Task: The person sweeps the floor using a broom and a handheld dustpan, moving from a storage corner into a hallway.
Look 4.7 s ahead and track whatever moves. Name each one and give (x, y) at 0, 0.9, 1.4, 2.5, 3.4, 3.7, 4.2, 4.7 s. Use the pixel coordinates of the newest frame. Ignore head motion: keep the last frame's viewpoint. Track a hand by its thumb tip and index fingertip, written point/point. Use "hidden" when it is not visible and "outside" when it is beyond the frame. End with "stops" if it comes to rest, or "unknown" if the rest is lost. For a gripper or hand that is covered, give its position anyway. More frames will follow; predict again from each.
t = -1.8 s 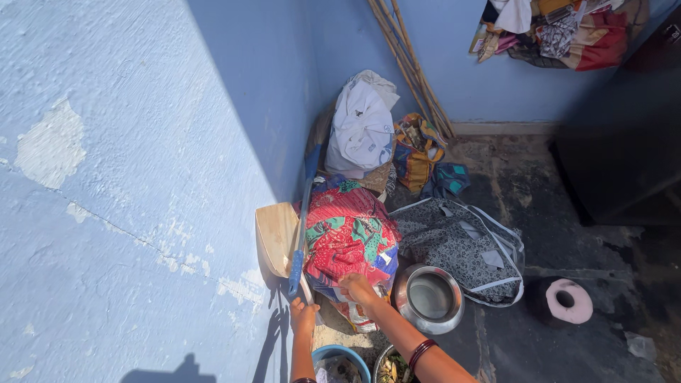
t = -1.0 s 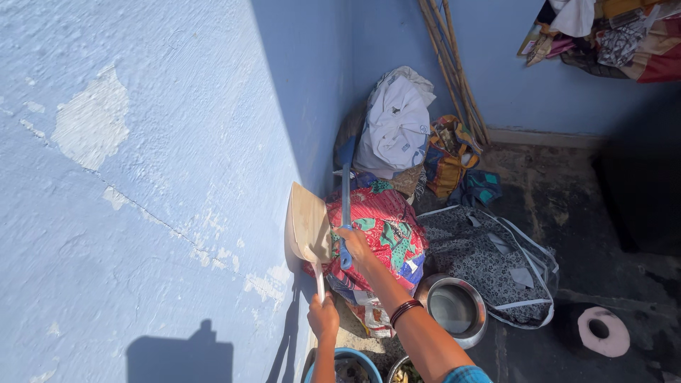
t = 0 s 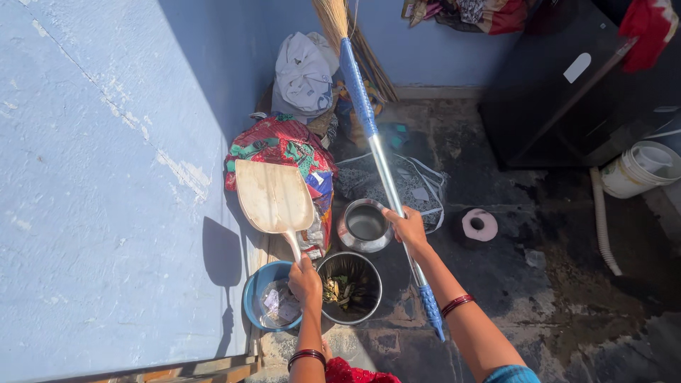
beige plastic dustpan: (275, 198) (368, 261) (349, 323) outside outside outside outside outside
grass broom with blue and silver handle: (372, 138) (489, 291) (443, 345) outside outside outside (182, 348) (144, 340)
left hand: (304, 256)/(308, 266) (377, 309)/(384, 312) (366, 351)/(372, 364) outside outside outside (143, 379)/(151, 377) (100, 362)/(108, 361)
right hand: (383, 212)/(388, 218) (481, 320)/(476, 318) (440, 335)/(441, 341) outside outside outside (187, 344)/(191, 356) (123, 320)/(136, 342)

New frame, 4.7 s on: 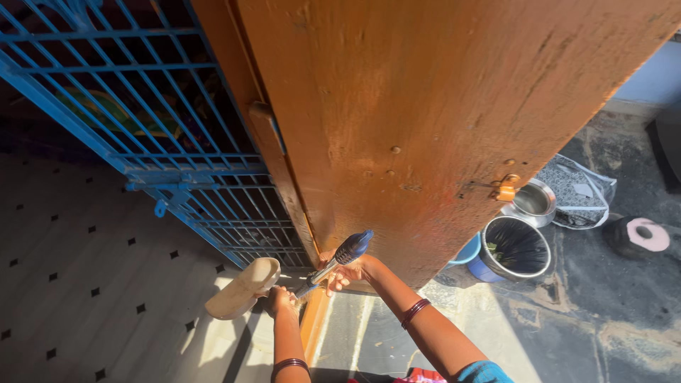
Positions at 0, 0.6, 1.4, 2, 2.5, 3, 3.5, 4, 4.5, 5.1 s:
beige plastic dustpan: (244, 288) (162, 270) (80, 222) (126, 199) (138, 163) (138, 151) (27, 127) (145, 123) (146, 122) (123, 143)
grass broom with blue and silver handle: (317, 278) (221, 255) (149, 210) (188, 203) (188, 167) (188, 157) (191, 147) (187, 134) (170, 141) (134, 171)
left hand: (274, 279)/(278, 281) (201, 269)/(207, 274) (125, 231)/(134, 234) (136, 216)/(140, 222) (145, 181)/(147, 189) (137, 166)/(140, 174) (89, 138)/(83, 141) (143, 136)/(145, 140) (145, 135)/(143, 139) (117, 158)/(111, 161)
right hand: (317, 255)/(316, 276) (230, 247)/(230, 254) (151, 212)/(150, 216) (171, 209)/(175, 207) (169, 175)/(173, 176) (167, 154)/(171, 156) (173, 142)/(180, 144) (175, 133)/(181, 137) (161, 137)/(168, 142) (127, 172)/(132, 175)

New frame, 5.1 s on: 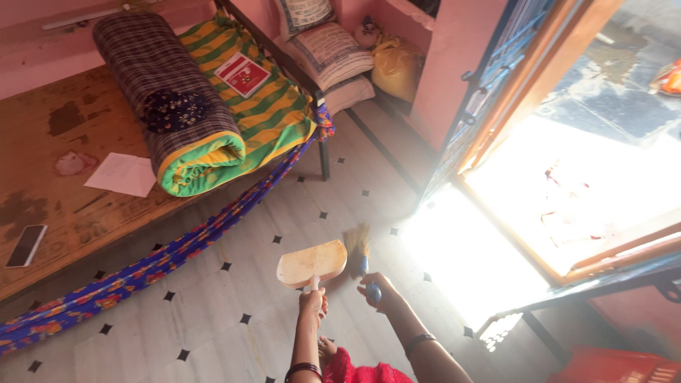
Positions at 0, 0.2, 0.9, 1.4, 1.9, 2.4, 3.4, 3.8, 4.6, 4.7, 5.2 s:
beige plastic dustpan: (312, 265) (311, 263) (333, 246) (336, 237) (327, 228) (336, 223) (410, 250) (432, 273) (511, 379) outside outside
grass broom with blue and silver handle: (365, 268) (360, 265) (388, 264) (392, 258) (385, 226) (387, 244) (466, 306) (474, 336) outside outside outside
left hand: (325, 283)/(325, 290) (324, 284)/(324, 292) (346, 272)/(347, 278) (351, 262)/(353, 268) (345, 254)/(347, 257) (348, 252)/(352, 259) (411, 285)/(409, 293) (427, 307)/(424, 316) outside outside outside
right hand: (364, 275)/(363, 275) (362, 276)/(364, 275) (385, 273)/(385, 279) (385, 268)/(386, 268) (391, 244)/(390, 252) (397, 258)/(395, 260) (473, 297)/(471, 299) (484, 331)/(478, 332) outside outside outside

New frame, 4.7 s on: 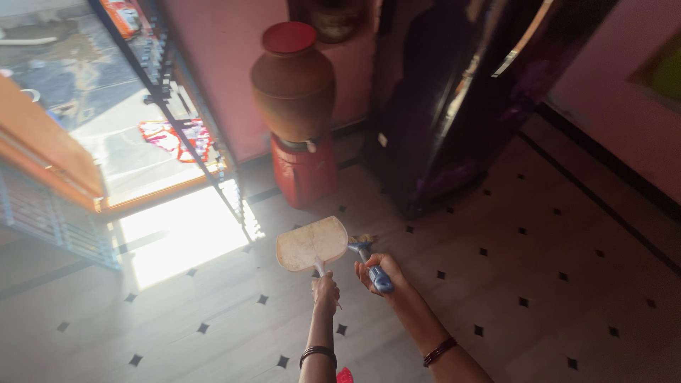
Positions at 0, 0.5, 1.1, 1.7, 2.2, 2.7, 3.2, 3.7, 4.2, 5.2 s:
beige plastic dustpan: (312, 245) (404, 239) (471, 233) (525, 219) (545, 197) (544, 173) (530, 160) (510, 155) (509, 159) (510, 153)
grass broom with blue and silver handle: (364, 254) (462, 266) (520, 265) (587, 238) (615, 207) (612, 181) (591, 158) (557, 159) (593, 154) (575, 156)
left hand: (329, 269)/(331, 280) (414, 270)/(414, 282) (472, 263)/(470, 272) (527, 248)/(525, 253) (551, 225)/(549, 229) (553, 199)/(554, 200) (535, 180)/(537, 185) (526, 174)/(526, 177) (527, 179)/(524, 182) (525, 172)/(523, 175)
right hand: (369, 263)/(362, 268) (455, 271)/(461, 276) (507, 274)/(512, 281) (567, 262)/(582, 275) (603, 241)/(620, 247) (605, 214)/(621, 220) (590, 188)/(602, 190) (567, 193)/(568, 189) (613, 172)/(613, 176) (575, 175)/(582, 178)

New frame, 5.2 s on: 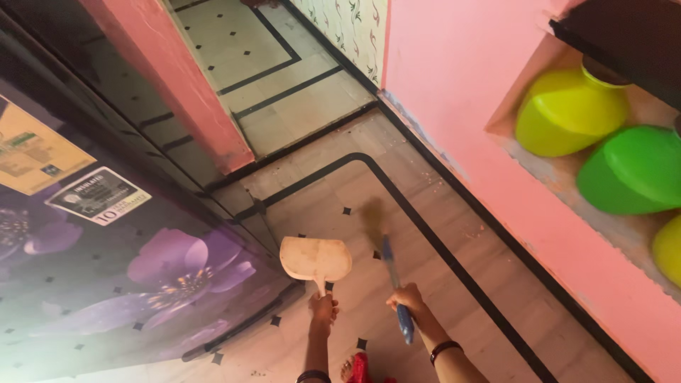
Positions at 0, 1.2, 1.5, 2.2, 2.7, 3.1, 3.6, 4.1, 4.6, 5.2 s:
beige plastic dustpan: (316, 260) (324, 212) (306, 224) (299, 205) (288, 206) (288, 204) (287, 203) (300, 205) (313, 206) (310, 199)
grass broom with blue and silver handle: (390, 266) (360, 234) (325, 246) (322, 226) (322, 209) (320, 208) (343, 183) (354, 207) (364, 202) (358, 196)
left hand: (330, 289)/(331, 290) (334, 252)/(339, 251) (317, 254)/(322, 255) (311, 231)/(318, 236) (304, 234)/(310, 234) (304, 234)/(310, 233) (305, 233)/(312, 232) (314, 239)/(319, 239) (323, 239)/(329, 240) (321, 231)/(326, 230)
right hand: (385, 297)/(392, 302) (362, 277)/(364, 262) (343, 269)/(344, 268) (339, 259)/(336, 244) (321, 235)/(322, 231) (328, 228)/(332, 224) (327, 220)/(327, 222) (354, 242)/(357, 242) (349, 254)/(354, 249) (345, 257)/(353, 247)

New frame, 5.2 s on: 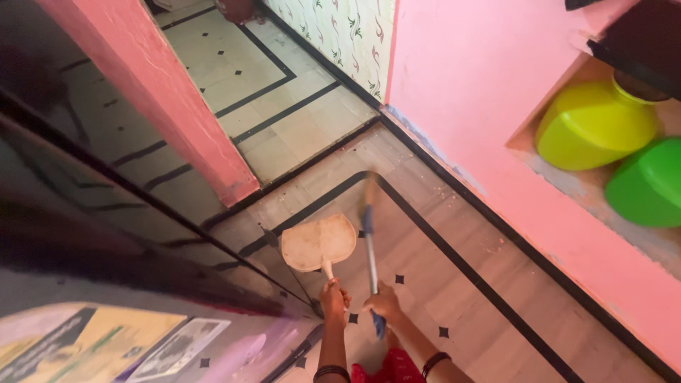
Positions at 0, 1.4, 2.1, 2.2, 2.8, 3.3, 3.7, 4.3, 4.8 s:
beige plastic dustpan: (319, 244) (305, 229) (287, 216) (285, 213) (270, 187) (258, 182) (245, 189) (222, 170) (187, 164)
grass broom with blue and silver handle: (369, 237) (353, 208) (345, 195) (340, 196) (332, 183) (308, 179) (286, 180) (255, 155) (221, 151)
left hand: (333, 278)/(339, 276) (320, 255)/(325, 254) (305, 235)/(314, 240) (305, 233)/(311, 236) (293, 207)/(301, 213) (292, 195)/(297, 197) (278, 195)/(284, 195) (252, 171)/(259, 170) (221, 166)/(225, 165)
right hand: (362, 306)/(369, 293) (359, 241)/(360, 241) (335, 242)/(340, 244) (337, 227)/(340, 237) (330, 203)/(332, 208) (329, 192)/(334, 192) (322, 180)/(321, 179) (289, 140)/(280, 144) (252, 139)/(241, 149)

